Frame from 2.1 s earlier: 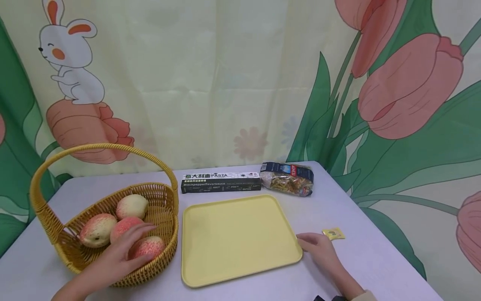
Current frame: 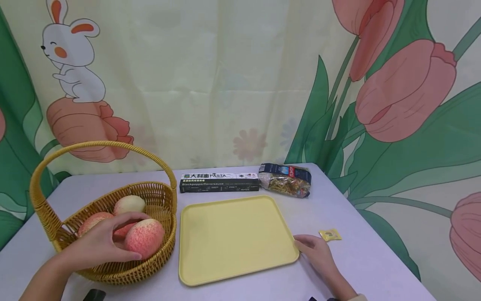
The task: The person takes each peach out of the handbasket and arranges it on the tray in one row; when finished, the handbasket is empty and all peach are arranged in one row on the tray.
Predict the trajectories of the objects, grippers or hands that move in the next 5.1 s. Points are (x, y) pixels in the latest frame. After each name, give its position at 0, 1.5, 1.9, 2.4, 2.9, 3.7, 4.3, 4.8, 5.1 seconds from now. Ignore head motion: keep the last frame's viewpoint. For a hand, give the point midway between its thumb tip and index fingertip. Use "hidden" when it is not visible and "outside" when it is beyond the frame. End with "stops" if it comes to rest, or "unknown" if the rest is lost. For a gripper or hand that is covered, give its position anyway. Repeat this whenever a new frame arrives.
pink and cream peach: (144, 239) (221, 239) (223, 247) (219, 250) (225, 242) (229, 239) (243, 232) (256, 227) (263, 225)
left hand: (147, 237) (225, 239) (226, 244) (225, 244) (232, 234) (232, 237) (245, 230) (260, 225) (266, 223)

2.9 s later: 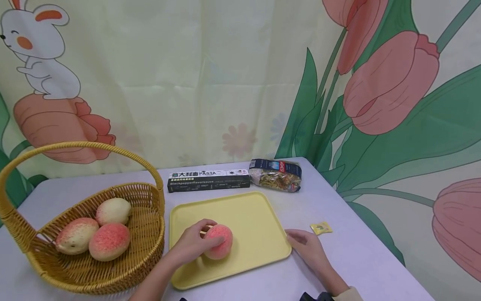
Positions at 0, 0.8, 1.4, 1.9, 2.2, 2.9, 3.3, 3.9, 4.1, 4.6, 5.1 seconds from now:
pink and cream peach: (217, 242) (221, 239) (235, 231) (248, 225) (255, 222) (268, 217) stops
left hand: (224, 234) (224, 236) (237, 229) (252, 222) (259, 220) (272, 214) (272, 213) (232, 208) (210, 212) (166, 220) (140, 227)

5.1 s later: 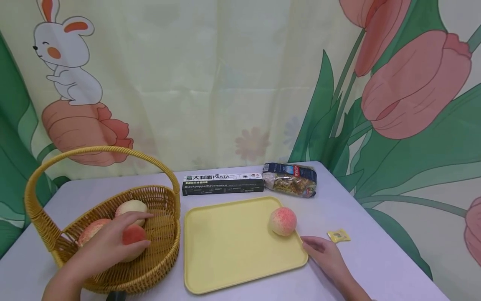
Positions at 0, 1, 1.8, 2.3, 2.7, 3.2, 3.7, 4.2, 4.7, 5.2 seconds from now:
pink and cream peach: (130, 241) (131, 241) (142, 244) (149, 240) (160, 231) (195, 251) (208, 263) (211, 264) (214, 265) (216, 258)
left hand: (157, 230) (144, 242) (155, 245) (158, 237) (168, 231) (205, 255) (216, 269) (221, 268) (224, 269) (226, 260)

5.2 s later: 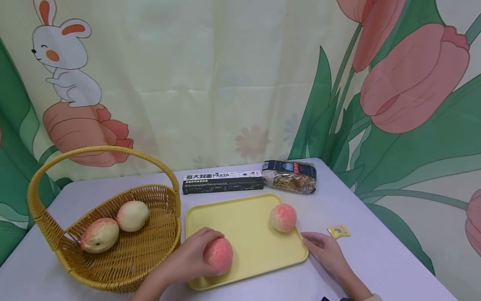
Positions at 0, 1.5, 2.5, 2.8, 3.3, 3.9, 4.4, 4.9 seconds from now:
pink and cream peach: (216, 255) (254, 230) (259, 225) stops
left hand: (226, 257) (261, 230) (266, 224) (266, 221) (237, 205) (181, 191) (142, 171) (134, 182)

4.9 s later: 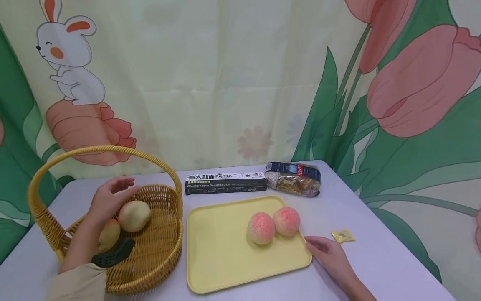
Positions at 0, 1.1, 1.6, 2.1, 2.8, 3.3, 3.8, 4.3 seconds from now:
pink and cream peach: (135, 216) (134, 216) (136, 216) (144, 216) (150, 209) (154, 209) (159, 215) (163, 215)
left hand: (136, 182) (138, 204) (141, 212) (148, 214) (155, 207) (158, 206) (166, 212) (170, 216)

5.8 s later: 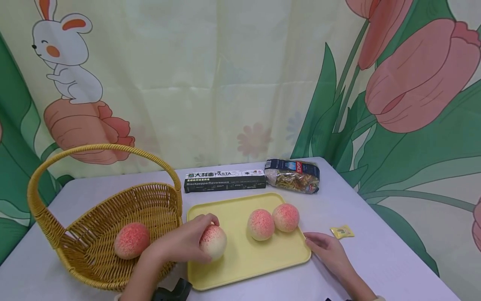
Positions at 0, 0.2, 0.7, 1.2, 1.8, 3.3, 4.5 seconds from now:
pink and cream peach: (211, 242) (212, 244) (214, 250) (214, 247) (223, 235) (233, 227) (233, 228)
left hand: (217, 244) (217, 246) (219, 253) (218, 249) (226, 235) (236, 225) (188, 218)

